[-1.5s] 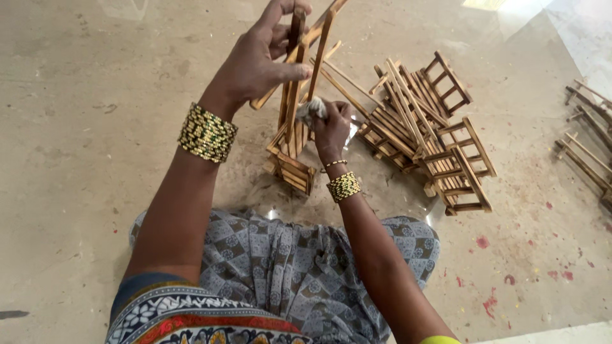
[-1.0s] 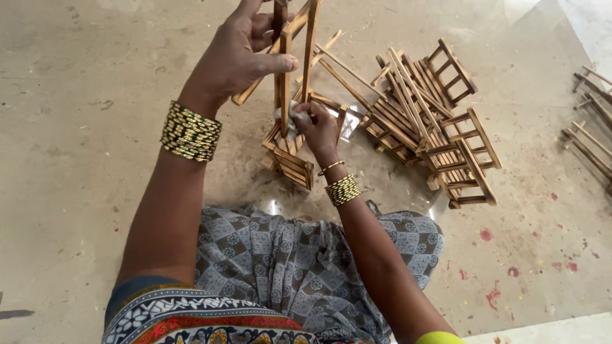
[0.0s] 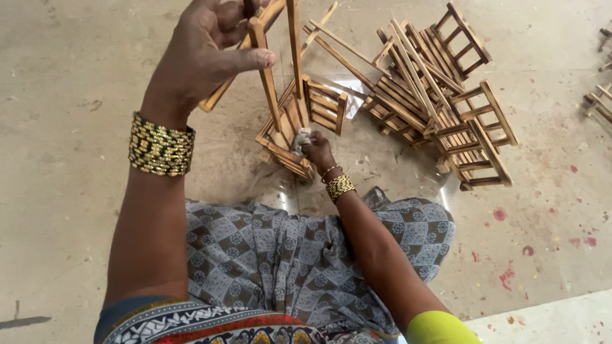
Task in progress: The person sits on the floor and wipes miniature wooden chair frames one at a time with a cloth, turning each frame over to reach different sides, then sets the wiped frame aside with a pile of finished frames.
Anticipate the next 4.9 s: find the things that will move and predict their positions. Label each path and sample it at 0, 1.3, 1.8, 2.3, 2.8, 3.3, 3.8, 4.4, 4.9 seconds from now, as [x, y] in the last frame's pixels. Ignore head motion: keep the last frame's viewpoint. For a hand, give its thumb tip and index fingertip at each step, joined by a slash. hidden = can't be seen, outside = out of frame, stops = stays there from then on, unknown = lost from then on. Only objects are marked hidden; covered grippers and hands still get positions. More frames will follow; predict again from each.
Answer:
miniature wooden chair frame with long poles: [292, 113] [290, 115] [288, 105] [286, 97] [284, 91] [281, 106] [275, 103] stops
white wiping cloth: [303, 140] [289, 129] [304, 139] [304, 141] [303, 142] [303, 144] [303, 141] [316, 148] [316, 148]
left hand: [269, 60]/outside [261, 47]/[258, 44] unknown
right hand: [299, 143]/[300, 131] [292, 137]/[291, 124] [312, 137]/[315, 134] [281, 144]/[278, 128] [284, 154]/[280, 145] [302, 151]/[312, 132] [306, 149]/[313, 131] [325, 140]/[321, 126] [311, 151]/[311, 133]

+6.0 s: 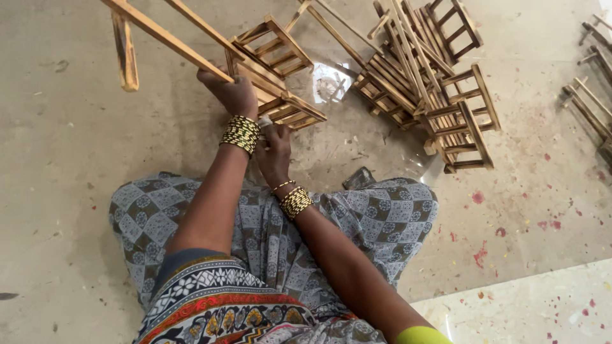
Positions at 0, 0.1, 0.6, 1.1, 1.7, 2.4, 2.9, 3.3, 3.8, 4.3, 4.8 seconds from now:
miniature wooden chair frame with long poles: [256, 78] [255, 77] [257, 80] [260, 81] [294, 102] [292, 99] [293, 96] [290, 95] [295, 99] [300, 99] [302, 100]
white wiping cloth: [266, 125] [272, 130] [283, 134] [276, 152] [293, 105] [302, 93] [305, 118] [331, 85] [344, 84] [324, 65] [324, 83]
left hand: [231, 68]/[198, 51] [229, 73]/[194, 53] [228, 76]/[200, 56] [229, 67]/[207, 45] [284, 58]/[277, 55] [272, 61]/[264, 62] [274, 58]/[265, 59] [268, 58]/[259, 59] [278, 61]/[271, 62] [291, 63]/[278, 61] [290, 61]/[278, 61]
right hand: [264, 136]/[270, 128] [273, 136]/[281, 130] [287, 130]/[292, 126] [277, 155]/[278, 143] [286, 116]/[295, 110] [299, 104]/[301, 88] [304, 113]/[303, 104] [321, 94]/[332, 82] [340, 88]/[352, 72] [314, 78]/[315, 57] [314, 104]/[314, 88]

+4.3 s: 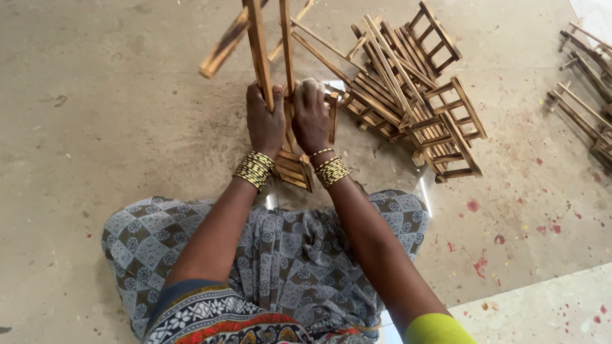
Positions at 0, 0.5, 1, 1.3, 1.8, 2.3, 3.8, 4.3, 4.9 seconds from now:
miniature wooden chair frame with long poles: [289, 119] [290, 120] [284, 118] [288, 119] [286, 119] [277, 112] [289, 103] [288, 106] [295, 104]
white wiping cloth: [311, 86] [313, 102] [315, 114] [316, 120] [303, 136] [321, 100] [302, 63] [293, 72] [318, 26]
left hand: [277, 86]/[266, 86] [277, 85]/[266, 85] [263, 85]/[255, 87] [269, 83]/[260, 86] [266, 83]/[255, 85] [262, 76]/[252, 78] [281, 83]/[262, 78] [281, 81]/[267, 76] [289, 90]/[267, 77]
right hand: [302, 99]/[302, 80] [305, 123]/[303, 108] [305, 134]/[297, 116] [310, 141]/[308, 123] [298, 140]/[293, 131] [321, 104]/[325, 85] [299, 61]/[301, 50] [292, 72]/[296, 68] [309, 25]/[317, 18]

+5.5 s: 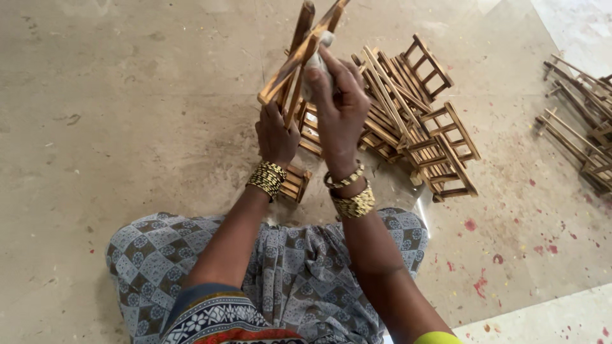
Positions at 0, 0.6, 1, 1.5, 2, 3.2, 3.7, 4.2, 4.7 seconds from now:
miniature wooden chair frame with long poles: [301, 129] [302, 125] [291, 132] [286, 133] [286, 128] [287, 141] [275, 145] [260, 137] [251, 132]
white wiping cloth: [317, 72] [330, 73] [288, 108] [287, 107] [362, 65] [303, 92] [313, 18] [297, 155] [275, 165]
left hand: [289, 113]/[279, 104] [292, 110]/[279, 102] [296, 112]/[280, 92] [302, 21]/outside [301, 22]/[303, 9] [307, 34]/[306, 16] [288, 62]/[292, 49] [197, 32]/[206, 38] [247, 139]/[227, 135]
right hand: [315, 78]/[323, 61] [319, 73]/[326, 61] [286, 106]/[295, 98] [293, 113]/[294, 96] [364, 80]/[373, 56] [317, 83]/[306, 76] [316, 14]/[309, 3] [289, 170]/[291, 144] [283, 167]/[271, 149]

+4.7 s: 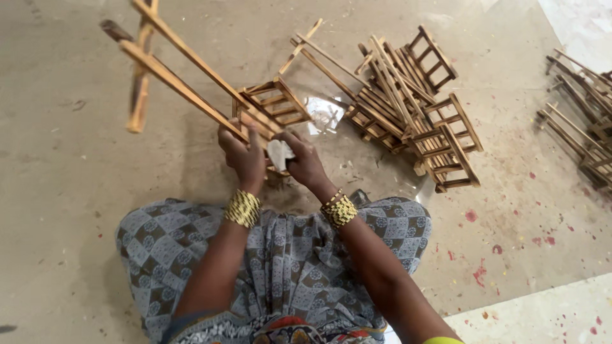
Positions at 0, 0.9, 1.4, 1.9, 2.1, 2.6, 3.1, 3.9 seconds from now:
miniature wooden chair frame with long poles: [256, 119] [184, 120] [186, 127] [172, 122] [150, 119] [139, 115] stops
white wiping cloth: [279, 154] [206, 135] [212, 144] [212, 131] [190, 130] [205, 121] [398, 106] [378, 146]
miniature wooden chair frame with long poles: [436, 143] [436, 143] [436, 143] [436, 143] [436, 143] [436, 143] [436, 143] [405, 101]
left hand: [251, 127]/[230, 123] [165, 149]/[158, 156] [179, 147]/[199, 144] [184, 141]/[187, 139] [168, 137]/[170, 135] [190, 122]/[208, 109] [369, 121]/[366, 116] [359, 83]/[331, 78]
right hand: [287, 156]/[275, 138] [213, 140]/[203, 116] [218, 153]/[218, 124] [208, 136]/[214, 109] [184, 136]/[188, 103] [209, 127]/[210, 105] [406, 118]/[416, 95] [384, 137]/[387, 125]

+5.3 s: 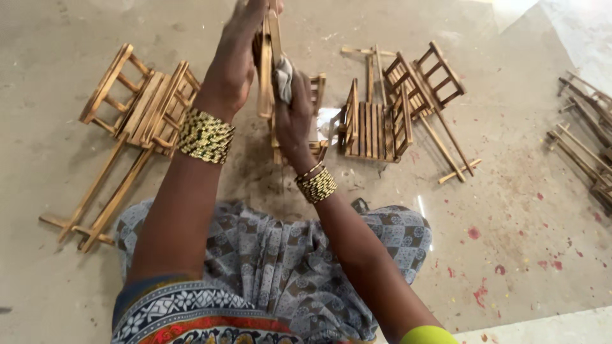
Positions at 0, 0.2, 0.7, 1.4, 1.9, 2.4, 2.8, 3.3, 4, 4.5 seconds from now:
white wiping cloth: [283, 78] [274, 86] [276, 116] [284, 127] [302, 42] [307, 70] [304, 86] [275, 108] [297, 79] [313, 108]
miniature wooden chair frame with long poles: [292, 119] [292, 120] [298, 119] [288, 121] [287, 125] [292, 124] [289, 125] [291, 132] [283, 131] [283, 129]
left hand: [255, 17]/[265, 8] outside [280, 17]/[277, 23] [295, 28]/[295, 15] [295, 40]/[285, 0] [310, 39]/[302, 10] [306, 42]/[298, 16] [306, 38]/[297, 7] [310, 34]/[299, 6] [306, 34]/[292, 15]
right hand: [280, 83]/[285, 62] [279, 97]/[292, 68] [282, 110]/[286, 97] [283, 117]/[286, 106] [298, 50]/[307, 40] [305, 71]/[312, 60] [299, 90]/[308, 77] [292, 109]/[293, 95] [284, 80]/[297, 65] [323, 109]/[312, 105]

